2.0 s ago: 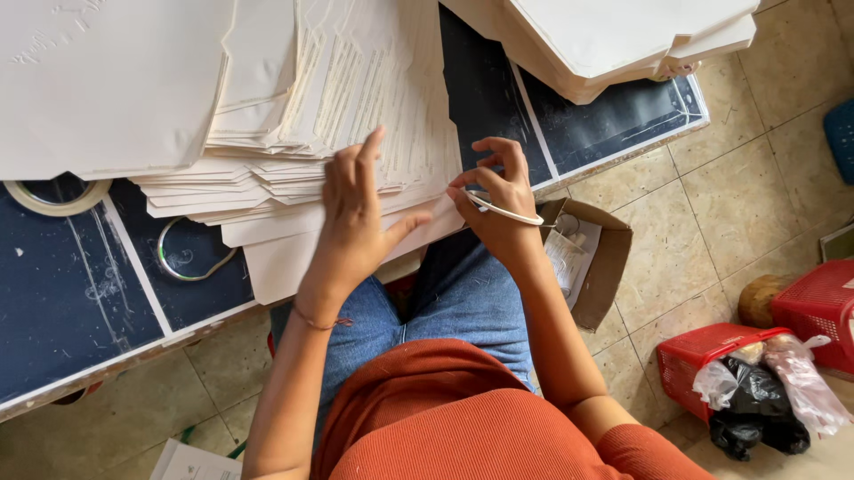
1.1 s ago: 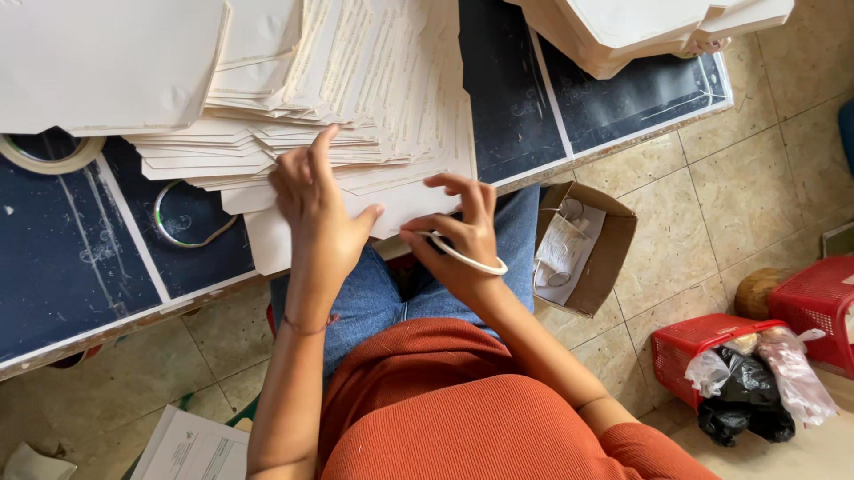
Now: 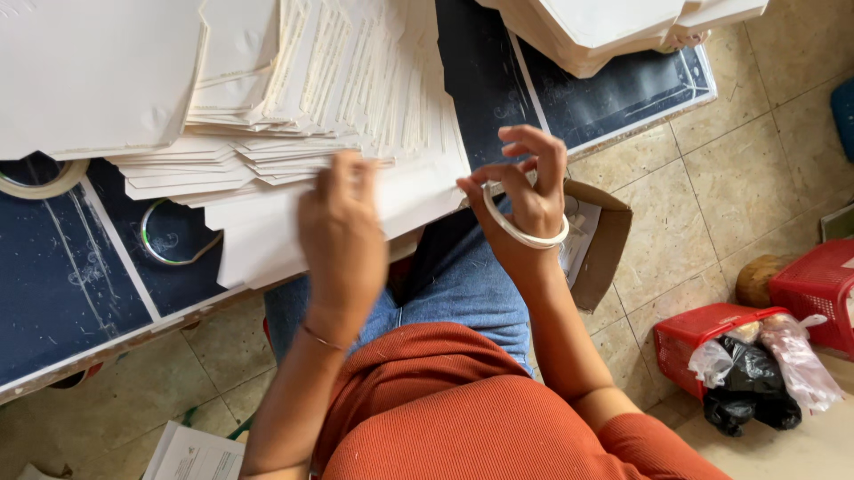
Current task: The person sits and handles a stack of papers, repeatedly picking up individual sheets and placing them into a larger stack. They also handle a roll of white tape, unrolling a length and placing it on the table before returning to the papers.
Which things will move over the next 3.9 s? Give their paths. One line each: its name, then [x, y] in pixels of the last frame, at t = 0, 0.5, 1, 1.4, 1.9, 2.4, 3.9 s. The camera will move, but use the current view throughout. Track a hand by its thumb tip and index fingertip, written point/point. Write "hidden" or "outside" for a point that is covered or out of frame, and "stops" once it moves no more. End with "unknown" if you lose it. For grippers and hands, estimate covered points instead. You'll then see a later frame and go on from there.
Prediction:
thin white tape roll: [524, 221] [500, 207] [507, 250] [434, 263] [512, 229] [521, 222] [432, 260]
left hand: [372, 204]/[375, 177] [413, 203]/[402, 143] [431, 198]/[399, 143] [356, 250]/[315, 183] [366, 252]/[320, 179] [406, 223]/[411, 185] [368, 254]/[315, 186]
right hand: [463, 181]/[479, 189] [447, 186]/[455, 186] [451, 218]/[457, 214] [372, 250]/[381, 248] [458, 209]/[472, 210] [462, 190]/[478, 196] [371, 250]/[382, 249]

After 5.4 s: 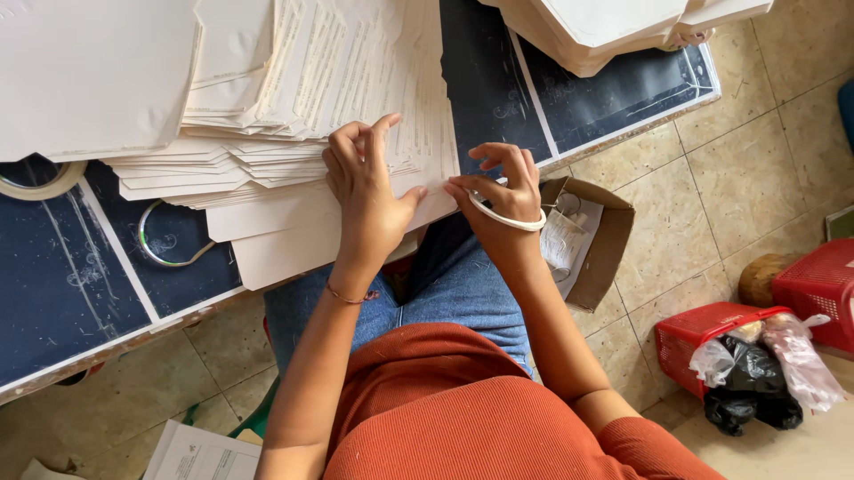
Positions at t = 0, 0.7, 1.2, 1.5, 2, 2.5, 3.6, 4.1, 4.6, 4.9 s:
thin white tape roll: [506, 213] [443, 257] [485, 247] [513, 221] [514, 217] [501, 217] hidden hidden [608, 292] [465, 288]
fanned stack of white paper sheets: [350, 99] [350, 99] [350, 99] [350, 99] [336, 80] [335, 133] stops
left hand: [422, 204]/[395, 124] [356, 245]/[310, 174] [367, 256]/[308, 184] [402, 242]/[359, 178] [329, 170]/[345, 164] [423, 204]/[391, 137] [280, 369]/[297, 365] [293, 365]/[295, 365] [319, 370]/[323, 359] [357, 255]/[340, 230]
right hand: [448, 188]/[458, 189] [379, 251]/[391, 248] [427, 226]/[439, 224] [458, 206]/[477, 209] [445, 181]/[465, 184] [447, 188]/[455, 193] [499, 304]/[512, 300] [495, 365]/[511, 354] [540, 272]/[554, 262] [386, 259]/[387, 248]

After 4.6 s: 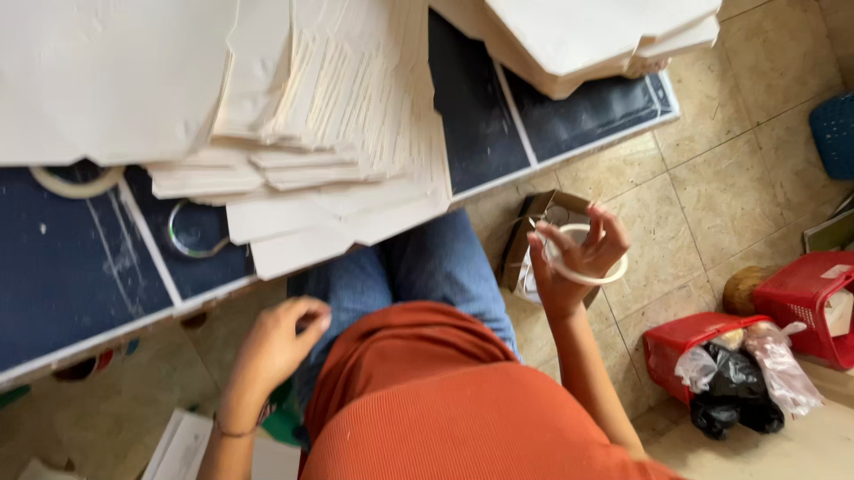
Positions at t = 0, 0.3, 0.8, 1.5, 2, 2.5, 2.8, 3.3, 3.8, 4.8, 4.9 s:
thin white tape roll: [587, 256] [461, 241] [432, 229] [510, 199] [516, 183] [505, 190] [502, 197] [444, 215] [496, 196] [479, 204] [509, 189]
fanned stack of white paper sheets: [350, 107] [350, 107] [350, 107] [350, 107] [365, 82] stops
left hand: [327, 326]/[331, 318] [368, 218]/[355, 193] [373, 228]/[355, 191] [380, 225]/[353, 184] [361, 160]/[371, 163] [432, 191]/[412, 132] [441, 184]/[413, 133] [369, 217]/[335, 158] [376, 222]/[341, 173] stops
right hand: [529, 240]/[541, 230] [394, 213]/[396, 202] [382, 221]/[387, 215] [456, 192]/[470, 190] [457, 154]/[472, 158] [453, 173]/[463, 166] [457, 179]/[460, 179] [389, 212]/[394, 208] [450, 173]/[451, 176] [427, 184]/[436, 182] [454, 176]/[467, 176]

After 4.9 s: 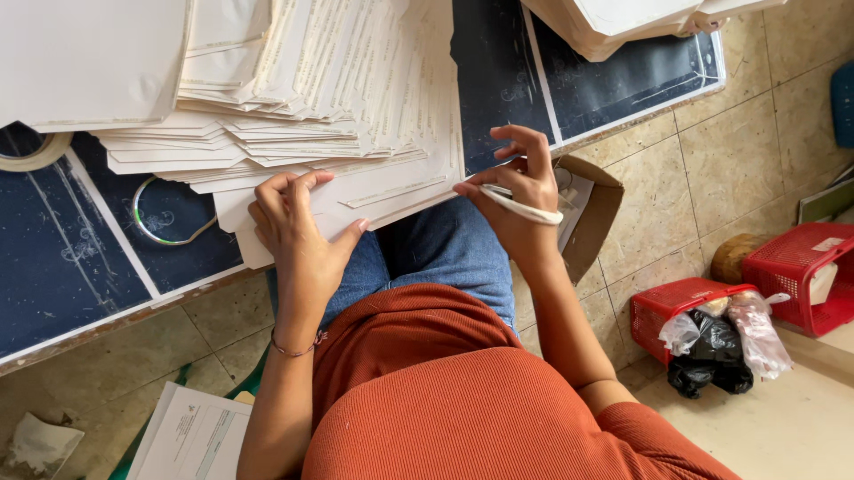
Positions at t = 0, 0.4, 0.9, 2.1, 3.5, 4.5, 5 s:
thin white tape roll: [520, 205] [517, 209] [505, 189] [437, 250] [504, 194] [432, 246] [513, 210]
left hand: [367, 237]/[329, 188] [461, 233]/[433, 170] [422, 206]/[395, 133] [368, 239]/[306, 166] [426, 189]/[399, 130] [367, 236]/[311, 170] [406, 225]/[370, 169]
right hand: [457, 188]/[473, 188] [459, 184]/[474, 186] [451, 174]/[459, 171] [380, 227]/[385, 228] [452, 181]/[459, 179] [374, 234]/[380, 233] [463, 197]/[477, 198]

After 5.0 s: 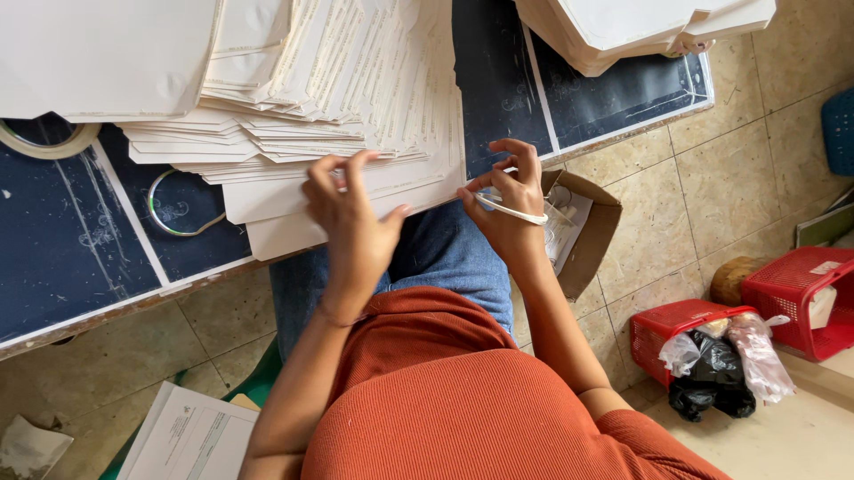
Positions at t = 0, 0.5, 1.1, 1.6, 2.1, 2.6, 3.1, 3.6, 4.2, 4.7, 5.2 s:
thin white tape roll: [510, 209] [520, 196] [503, 217] [446, 235] [479, 231] [513, 211] [507, 192] [504, 217] [432, 242] [503, 217] [515, 201]
left hand: [408, 222]/[376, 166] [351, 144]/[355, 168] [437, 188]/[406, 139] [363, 231]/[323, 171] [371, 236]/[325, 176] [452, 216]/[419, 163] [398, 218]/[385, 124] [437, 192]/[407, 121] [362, 237]/[321, 169] [368, 233]/[323, 176] [380, 233]/[348, 187]
right hand: [463, 196]/[476, 197] [460, 164]/[472, 164] [453, 190]/[459, 193] [386, 227]/[392, 224] [421, 211]/[432, 209] [457, 191]/[477, 195] [453, 176]/[465, 174] [454, 192]/[460, 195] [374, 232]/[380, 230] [446, 205]/[463, 203] [458, 206]/[465, 198]

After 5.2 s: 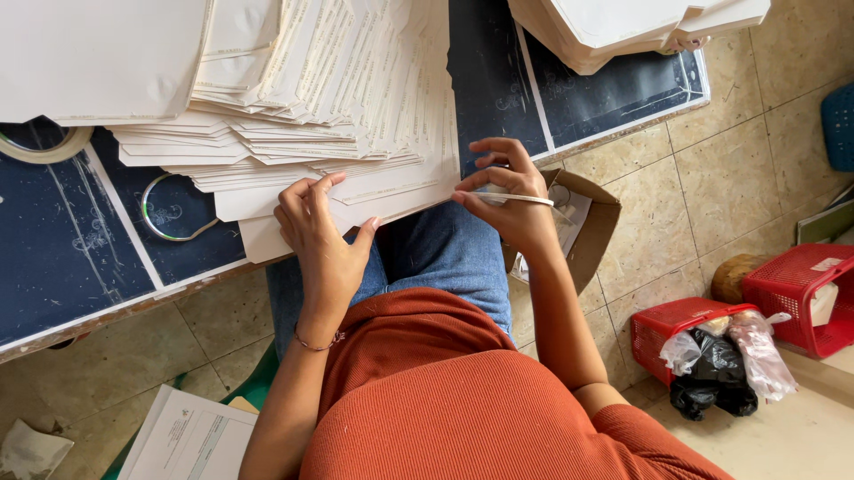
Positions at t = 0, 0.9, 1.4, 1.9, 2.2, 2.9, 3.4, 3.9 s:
thin white tape roll: [512, 199] [524, 191] [500, 200] [503, 225] [434, 240] [444, 244] [519, 206] [527, 198]
fanned stack of white paper sheets: [354, 85] [355, 68] [354, 84] stops
left hand: [377, 232]/[344, 186] [376, 142]/[372, 162] [431, 187]/[408, 138] [425, 183]/[405, 142] [355, 235]/[316, 180] [370, 241]/[318, 180] stops
right hand: [455, 204]/[462, 196] [465, 168]/[472, 155] [455, 184]/[461, 184] [457, 200]/[460, 199] [379, 238]/[382, 232] [372, 273]/[423, 166] [468, 274]/[448, 197] [464, 195]/[476, 192]

